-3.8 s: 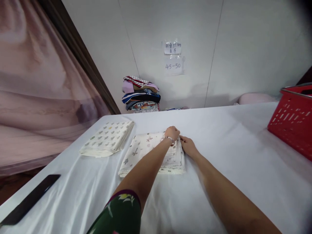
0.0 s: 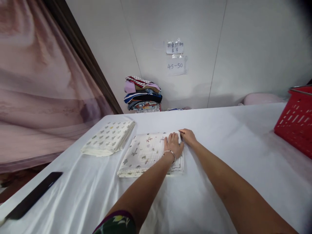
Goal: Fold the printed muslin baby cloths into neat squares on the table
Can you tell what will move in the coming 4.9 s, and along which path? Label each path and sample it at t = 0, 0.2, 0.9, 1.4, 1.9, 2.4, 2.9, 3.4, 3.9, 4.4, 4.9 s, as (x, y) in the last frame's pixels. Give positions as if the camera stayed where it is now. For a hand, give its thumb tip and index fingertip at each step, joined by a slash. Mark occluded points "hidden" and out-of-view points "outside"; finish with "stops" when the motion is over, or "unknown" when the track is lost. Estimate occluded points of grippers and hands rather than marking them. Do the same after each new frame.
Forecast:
white muslin cloth with mixed animal and plant print: (153, 154) (153, 154) (154, 154) (158, 155) (154, 155) (155, 154) (159, 157) (159, 169) (161, 167) (161, 167) (163, 164)
left hand: (182, 142)/(178, 134) (183, 142)/(177, 134) (186, 142)/(179, 134) (169, 158)/(164, 146) (167, 159)/(164, 146) (151, 155)/(150, 148) (137, 163)/(132, 159) (133, 181)/(126, 169) (145, 165)/(139, 155) (145, 163)/(139, 155) (138, 152)/(132, 145)
right hand: (181, 133)/(177, 132) (181, 133)/(177, 131) (181, 133)/(178, 133) (181, 134)/(179, 132) (159, 166)/(158, 152) (160, 173)/(159, 158) (172, 178)/(166, 161) (180, 192)/(170, 174) (169, 152)/(171, 141) (171, 152)/(174, 142) (177, 142)/(176, 133)

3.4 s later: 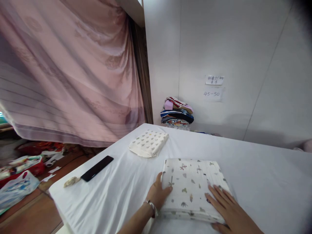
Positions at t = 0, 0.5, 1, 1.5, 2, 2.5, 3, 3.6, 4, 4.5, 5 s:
white muslin cloth with mixed animal and plant print: (194, 186) (195, 185) (194, 186) (195, 184) (195, 188) (195, 173) (196, 171) (197, 184) stops
left hand: (168, 188)/(161, 173) (180, 176)/(173, 165) (180, 175)/(174, 165) (173, 161)/(167, 153) (174, 159)/(171, 158) (176, 148)/(174, 143) (167, 181)/(176, 177) (167, 203)/(175, 196) (209, 200)/(207, 186) (220, 205)/(215, 186) (225, 202)/(219, 184)
right hand: (216, 223)/(206, 196) (204, 172)/(206, 162) (206, 174)/(208, 165) (213, 166)/(211, 156) (213, 168)/(209, 163) (218, 158)/(216, 153) (236, 195)/(223, 188) (247, 233)/(227, 208) (234, 190)/(236, 196) (239, 194)/(242, 201) (232, 191)/(236, 197)

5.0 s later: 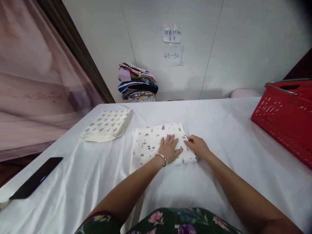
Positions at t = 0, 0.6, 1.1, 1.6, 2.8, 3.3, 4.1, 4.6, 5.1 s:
left hand: (182, 150)/(178, 140) (181, 146)/(178, 137) (179, 145)/(174, 136) (183, 143)/(178, 134) (188, 152)/(194, 150) (192, 150)/(194, 151) (191, 148)/(186, 137) (192, 149)/(187, 138) unknown
right hand: (186, 141)/(189, 144) (185, 140)/(189, 143) (186, 137)/(188, 141) (184, 134)/(185, 137) (196, 155)/(197, 157) (198, 156)/(199, 158) (196, 159)/(199, 160) (197, 157)/(198, 160) (186, 131)/(187, 134)

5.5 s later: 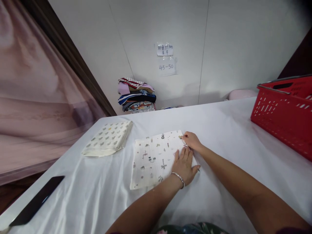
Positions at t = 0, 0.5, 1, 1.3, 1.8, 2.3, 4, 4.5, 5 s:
left hand: (200, 166)/(192, 151) (201, 167)/(193, 152) (166, 154)/(160, 144) (154, 147)/(147, 140) (142, 148)/(136, 145) (141, 150)/(139, 153) (133, 149)/(140, 153) unknown
right hand: (182, 137)/(184, 140) (181, 136)/(183, 139) (169, 142)/(169, 132) (170, 142)/(174, 134) (171, 142)/(175, 134) unknown

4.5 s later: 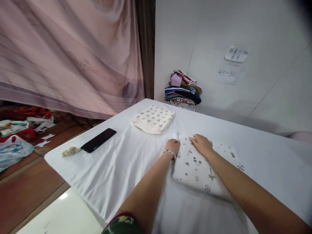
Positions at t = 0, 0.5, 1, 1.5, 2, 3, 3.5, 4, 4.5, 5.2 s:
white muslin cloth with mixed animal and plant print: (208, 166) (207, 165) (210, 165) (208, 166) (208, 166) (208, 165) (209, 166) (213, 167) (224, 173) (206, 152)
right hand: (190, 137)/(194, 141) (190, 138)/(193, 141) (195, 136)/(192, 136) (190, 139)/(191, 139) (194, 142)/(197, 142) (211, 149)/(206, 147) (217, 149)/(210, 145) (235, 157)/(225, 149) (265, 175)/(249, 161) (242, 171)/(229, 163)

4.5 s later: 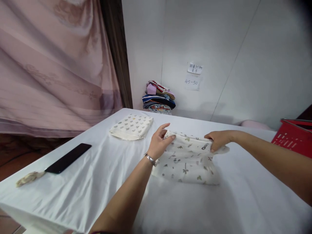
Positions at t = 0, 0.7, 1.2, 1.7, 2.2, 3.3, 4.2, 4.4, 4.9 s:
white muslin cloth with mixed animal and plant print: (188, 157) (177, 146) (178, 149) (179, 149) (178, 148) (178, 148) (178, 147) (179, 148) (179, 150)
left hand: (175, 136)/(171, 124) (156, 154)/(163, 143) (155, 167)/(162, 159) (175, 161)/(175, 159) (175, 159)/(174, 159) (174, 161)/(174, 161) (167, 162)/(173, 162) (162, 163)/(170, 161) (161, 160)/(166, 161)
right hand: (213, 151)/(206, 145) (203, 154)/(196, 150) (204, 166)/(196, 161) (194, 161)/(190, 161) (194, 160)/(190, 159) (200, 165)/(196, 164) (205, 164)/(206, 168) (205, 164)/(205, 168) (204, 166)/(204, 169)

